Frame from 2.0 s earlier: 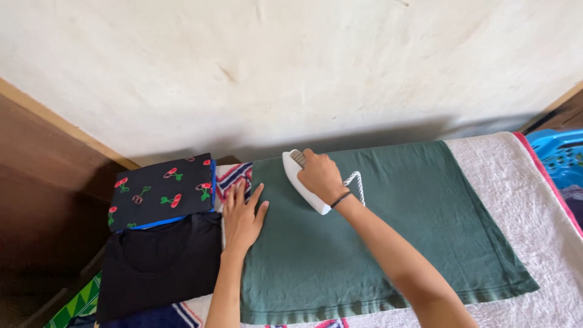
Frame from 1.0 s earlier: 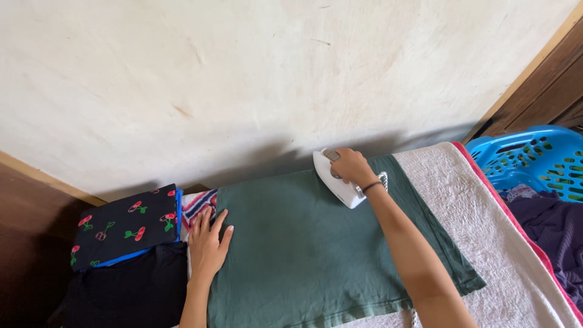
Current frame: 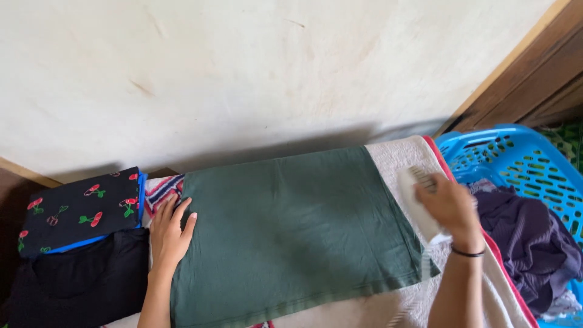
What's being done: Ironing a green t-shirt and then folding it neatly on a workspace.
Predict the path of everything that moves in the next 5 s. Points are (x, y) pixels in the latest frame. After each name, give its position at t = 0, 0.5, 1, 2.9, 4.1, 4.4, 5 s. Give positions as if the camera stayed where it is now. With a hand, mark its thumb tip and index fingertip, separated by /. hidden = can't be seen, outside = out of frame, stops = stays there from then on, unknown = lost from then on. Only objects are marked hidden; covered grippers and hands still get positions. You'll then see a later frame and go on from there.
white clothes iron: (423, 204) (449, 154) (436, 150) (445, 156) (445, 156) (445, 156) (441, 149)
green t-shirt: (291, 235) (291, 235) (291, 235) (307, 277) (290, 236) (295, 237) (293, 244)
left hand: (194, 215)/(188, 199) (192, 215)/(186, 199) (192, 215)/(186, 199) outside (165, 187)/(148, 182) (181, 183)/(152, 172) (322, 287)/(319, 248)
right hand: (415, 188)/(430, 185) (422, 177)/(446, 163) (418, 168)/(426, 164) unknown

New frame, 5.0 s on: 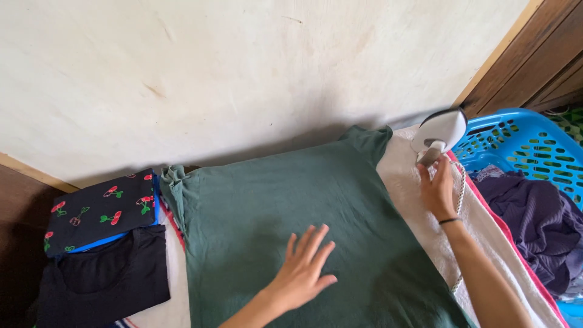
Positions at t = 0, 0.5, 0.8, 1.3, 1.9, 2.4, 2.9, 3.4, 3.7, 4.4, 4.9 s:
white clothes iron: (438, 137) (372, 233) (360, 208) (337, 164) (332, 258) (301, 173) (287, 298) (248, 249) outside (228, 275) (228, 316)
left hand: (331, 278)/(325, 241) (334, 272)/(328, 240) (333, 271)/(324, 236) (330, 266)/(319, 235) (244, 209)/(225, 195) (200, 219)/(191, 208) (186, 219)/(186, 212) (187, 217)/(188, 212) (188, 216)/(189, 211) (187, 218)/(189, 210) (190, 221)/(191, 211)
right hand: (421, 165)/(432, 156) (384, 223)/(377, 200) (361, 200)/(353, 179) (336, 159)/(328, 137) (346, 261)/(328, 240) (302, 169)/(297, 153) (303, 305)/(282, 292) (251, 249)/(236, 239) outside (229, 275)/(218, 262) (220, 317)/(209, 301)

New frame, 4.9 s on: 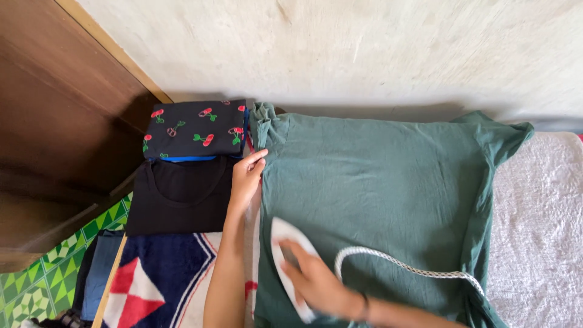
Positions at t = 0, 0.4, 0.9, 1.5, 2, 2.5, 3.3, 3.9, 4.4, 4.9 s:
white clothes iron: (295, 269) (281, 241) (292, 223) (317, 227) (304, 136) (356, 244) (395, 209) (470, 148) (418, 249) (395, 181)
left hand: (264, 162)/(267, 152) (265, 164)/(268, 155) (267, 170)/(265, 157) (270, 166)/(265, 152) (278, 171)/(280, 158) (289, 172)/(283, 157) stops
right hand: (283, 264)/(274, 245) (264, 234)/(263, 211) (274, 215)/(279, 191) (301, 210)/(298, 187) (292, 112)/(301, 106) (345, 236)/(344, 219) (382, 193)/(387, 179) (453, 126)/(464, 117) (396, 235)/(389, 215) (374, 163)/(378, 148)

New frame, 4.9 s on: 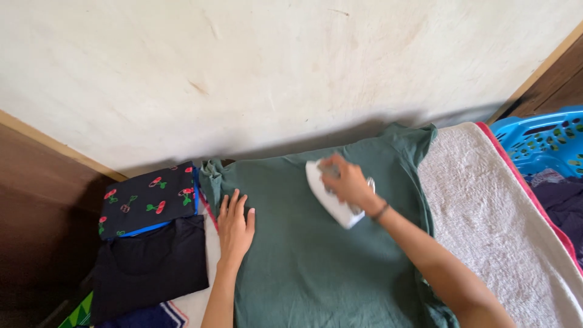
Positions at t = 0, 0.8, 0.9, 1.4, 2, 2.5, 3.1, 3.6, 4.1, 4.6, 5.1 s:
white clothes iron: (334, 193) (471, 269) (534, 252) (500, 144) (500, 160) (500, 160) (500, 160) (500, 160) (500, 160) (566, 160) (575, 200)
green t-shirt: (326, 235) (326, 235) (326, 235) (326, 235) (330, 240) (333, 244) (330, 256) (324, 241) (319, 232) (313, 233) (308, 235)
left hand: (251, 210)/(243, 196) (247, 208)/(240, 195) (247, 208)/(240, 195) (247, 228)/(243, 217) (233, 277)/(219, 267) (219, 311)/(220, 293) (240, 295)/(232, 284) (435, 164)/(414, 163) (463, 181)/(450, 171) (468, 183)/(451, 175) (454, 154)/(451, 149)
right hand: (321, 180)/(322, 167) (459, 247)/(442, 233) (493, 222)/(488, 212) (492, 173)/(512, 153) (479, 205)/(497, 199) (482, 322)/(466, 314) (476, 231)/(466, 222) (477, 206)/(473, 204) (483, 221)/(490, 209) (574, 183)/(578, 184) outside

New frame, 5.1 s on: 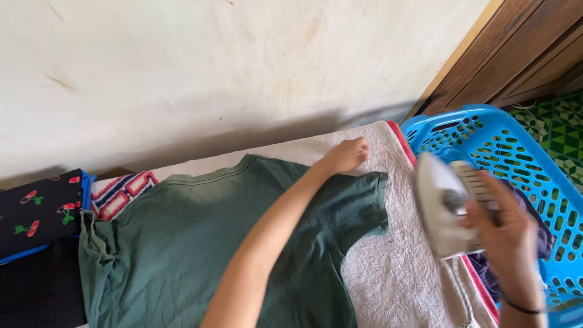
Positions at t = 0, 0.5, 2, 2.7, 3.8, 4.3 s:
white clothes iron: (451, 205) (341, 229) (321, 213) (272, 194) (242, 284) (207, 236)
green t-shirt: (228, 251) (229, 253) (235, 246) (238, 245) (256, 254) (258, 255)
left hand: (369, 157)/(367, 152) (316, 170)/(311, 165) (258, 156)/(253, 153) (247, 161)/(235, 154) (182, 192)/(155, 181) (163, 183)/(151, 179)
right hand: (468, 206)/(482, 177) (344, 221)/(342, 193) (337, 211)/(333, 185) (278, 191)/(269, 169) (265, 292)/(241, 277) (222, 228)/(216, 212)

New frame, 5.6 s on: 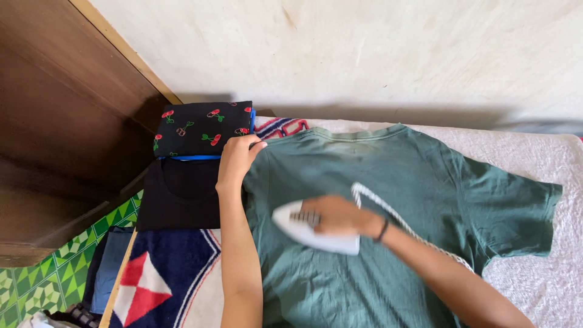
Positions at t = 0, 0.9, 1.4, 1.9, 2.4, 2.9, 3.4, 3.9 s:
white clothes iron: (317, 227) (309, 214) (379, 290) outside outside outside stops
green t-shirt: (364, 228) (361, 234) (356, 235) (354, 229) (369, 232) (368, 242) (368, 239) (407, 215)
left hand: (264, 143)/(257, 142) (263, 143)/(259, 143) (262, 143)/(257, 142) (252, 177)/(241, 168) (252, 143)/(251, 147) (258, 146)/(254, 155) (269, 144)/(266, 153) (195, 110)/(201, 123)
right hand: (315, 229)/(294, 213) (306, 218)/(291, 204) (381, 303)/(366, 282) outside (574, 235)/outside (577, 245)/outside (466, 294)/(485, 299) (531, 130)/(524, 124)

